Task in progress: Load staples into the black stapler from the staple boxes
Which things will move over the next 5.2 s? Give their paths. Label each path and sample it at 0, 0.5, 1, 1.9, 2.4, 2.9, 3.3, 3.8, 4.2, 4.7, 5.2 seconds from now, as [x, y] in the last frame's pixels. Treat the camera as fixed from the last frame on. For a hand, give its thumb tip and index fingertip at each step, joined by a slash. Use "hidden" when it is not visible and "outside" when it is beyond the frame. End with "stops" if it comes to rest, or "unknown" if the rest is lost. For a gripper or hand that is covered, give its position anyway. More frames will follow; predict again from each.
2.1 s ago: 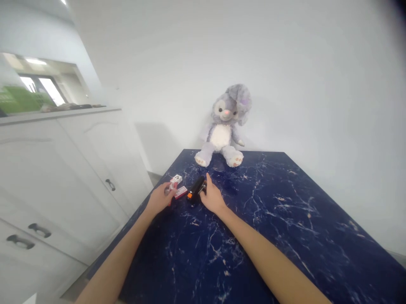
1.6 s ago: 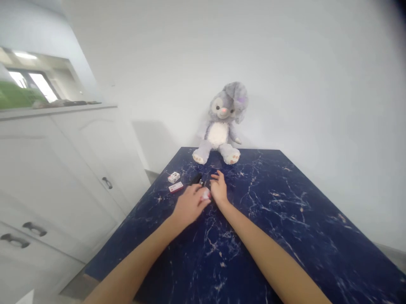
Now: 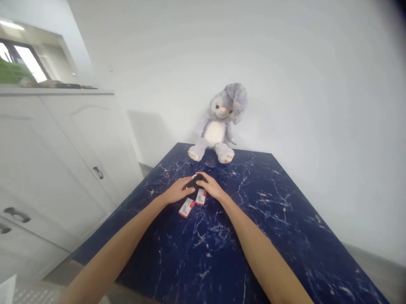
black stapler with orange button: [193, 182] [206, 206] [210, 203] [211, 198] [206, 196] [214, 194] stops
red and white staple box: [200, 197] [200, 197] [200, 197] [200, 197] [208, 223] [215, 212] [211, 210] [209, 210] [215, 225] stops
small white box with black picture: [193, 176] [214, 190] stops
left hand: [191, 187]/[195, 179] [200, 206]/[204, 199] [197, 203]/[200, 200] [196, 201]/[197, 197] [194, 200]/[198, 192] [206, 215]/[212, 203] [207, 217]/[209, 203] [206, 213]/[208, 201] [208, 229]/[216, 218] [209, 229]/[217, 224] [209, 229]/[217, 225]
right hand: [199, 179]/[197, 174] [222, 214]/[221, 204] [221, 214]/[220, 203] [228, 210]/[227, 199] [222, 225]/[215, 213] [223, 221]/[221, 205] [221, 221]/[218, 213] [223, 218]/[222, 214] [238, 204]/[237, 207] [234, 209]/[234, 209] [235, 207]/[236, 209]

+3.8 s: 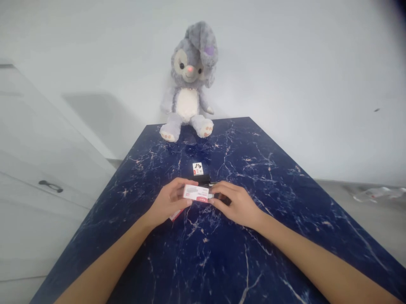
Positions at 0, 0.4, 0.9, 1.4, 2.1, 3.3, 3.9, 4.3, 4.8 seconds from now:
red and white staple box: [197, 193] [206, 207] [206, 208] [206, 207] [206, 207] [205, 207] [203, 193] [203, 191] [203, 195]
left hand: [192, 201]/[193, 186] [199, 214]/[206, 200] [200, 215]/[208, 207] [201, 215]/[208, 208] [200, 214]/[208, 207] [200, 216]/[206, 200] [196, 202]/[197, 191] [195, 200]/[196, 189] [200, 211]/[200, 194]
right hand: [213, 200]/[211, 196] [226, 180]/[226, 182] [223, 185]/[223, 185] [223, 183]/[224, 184] [223, 184]/[224, 185] [225, 184]/[223, 184] [218, 192]/[217, 192] [216, 187]/[216, 190] [213, 196]/[211, 193]

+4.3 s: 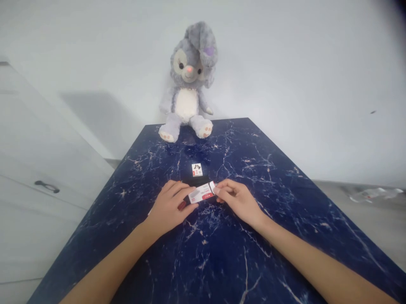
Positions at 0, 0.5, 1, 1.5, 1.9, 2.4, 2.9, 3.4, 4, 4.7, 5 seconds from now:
black stapler with orange button: [196, 180] [196, 180] [192, 185] [194, 184] [195, 186] [205, 187] [207, 192] stops
red and white staple box: [202, 193] [202, 197] [210, 211] [210, 211] [210, 211] [210, 211] [216, 217] [218, 221] [214, 191] [191, 206] [191, 214]
red and white staple box: hidden hidden [176, 210] [176, 210] [176, 210] [176, 210] [183, 199] [195, 208] [191, 208] [185, 219] [182, 224]
red and white staple box: [158, 207] [158, 207] [158, 207] [158, 207] [158, 207] hidden hidden hidden [151, 226] [142, 224] [151, 222]
left hand: [194, 201]/[196, 190] [199, 213]/[199, 196] [170, 186]/[175, 182] [180, 193]/[181, 177] [182, 194]/[184, 183] [191, 203]/[192, 186] [186, 202]/[189, 189] [184, 194]/[194, 193] [164, 182]/[180, 186] [163, 221]/[177, 195] [170, 223]/[182, 201]
right hand: [216, 189]/[215, 191] [212, 198]/[210, 195] [222, 189]/[224, 193] [219, 193]/[221, 177] [216, 204]/[211, 181] [219, 192]/[219, 182] [216, 223]/[225, 212] [216, 236]/[220, 217] [215, 204]/[217, 184] [182, 220]/[186, 204] [183, 230]/[173, 208]

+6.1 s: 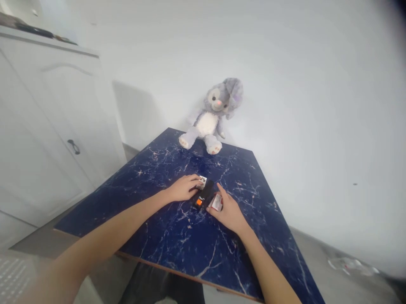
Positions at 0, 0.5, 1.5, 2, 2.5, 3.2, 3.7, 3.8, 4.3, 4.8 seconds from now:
red and white staple box: [214, 205] [211, 196] hidden hidden hidden hidden hidden hidden hidden hidden
red and white staple box: [199, 186] [186, 195] [193, 193] [200, 198] [201, 194] stops
small white box with black picture: [202, 181] [194, 182] [201, 185] [201, 186] [201, 182] [202, 182] stops
left hand: [198, 191]/[205, 187] [184, 207]/[197, 184] [190, 206]/[195, 179] [200, 209]/[201, 189] [198, 206]/[200, 189] [196, 204]/[202, 188] [197, 203]/[201, 194] [197, 203]/[201, 196] [198, 201]/[201, 195] [198, 203]/[201, 177]
right hand: [212, 209]/[219, 184] [209, 203]/[215, 187] [201, 173]/[203, 171] [206, 204]/[212, 190] [203, 207]/[211, 189] [206, 213]/[211, 190] [207, 219]/[210, 194] [207, 221]/[210, 195] [211, 219]/[212, 195] [213, 213]/[216, 192]

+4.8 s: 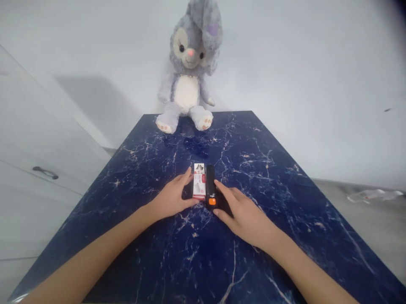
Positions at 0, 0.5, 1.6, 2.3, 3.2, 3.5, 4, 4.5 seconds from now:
black stapler with orange button: [211, 186] [224, 182] [221, 182] [220, 184] [259, 158] [273, 155] [276, 154] [276, 152]
red and white staple box: [199, 186] [211, 188] [210, 190] [210, 191] [248, 161] [261, 156] stops
small white box with black picture: [199, 168] [208, 170] [205, 173] [207, 173] [247, 149] [262, 145] stops
left hand: [198, 200]/[193, 165] [208, 204]/[204, 166] [211, 212]/[205, 164] [213, 211]/[216, 177] [254, 176]/[250, 153] [266, 170]/[262, 147] [270, 167]/[266, 144] [272, 167]/[256, 144]
right hand: [221, 210]/[216, 181] [229, 205]/[230, 172] [224, 210]/[225, 173] [226, 206]/[224, 174] [276, 171]/[262, 162] [284, 167]/[275, 158] [280, 169]/[281, 148] [280, 169]/[284, 146]

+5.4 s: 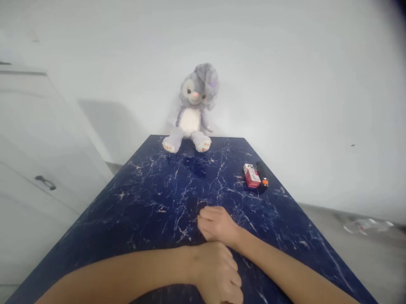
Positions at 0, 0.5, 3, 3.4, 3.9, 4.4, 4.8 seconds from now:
black stapler with orange button: [262, 175] [262, 175] [257, 171] [213, 167] [154, 170] [155, 171] [158, 172]
red and white staple box: [252, 177] [252, 177] [249, 179] [205, 175] [146, 170] stops
small white box with black picture: [249, 168] [249, 168] [245, 169] [203, 166] [155, 162] stops
left hand: outside/[223, 302] outside/[231, 302] unknown
right hand: [200, 224]/[204, 233] [205, 228]/[213, 239] [258, 172]/[257, 176] [209, 169]/[211, 173] [161, 162]/[169, 158] [171, 162]/[167, 161] [179, 160]/[176, 159]

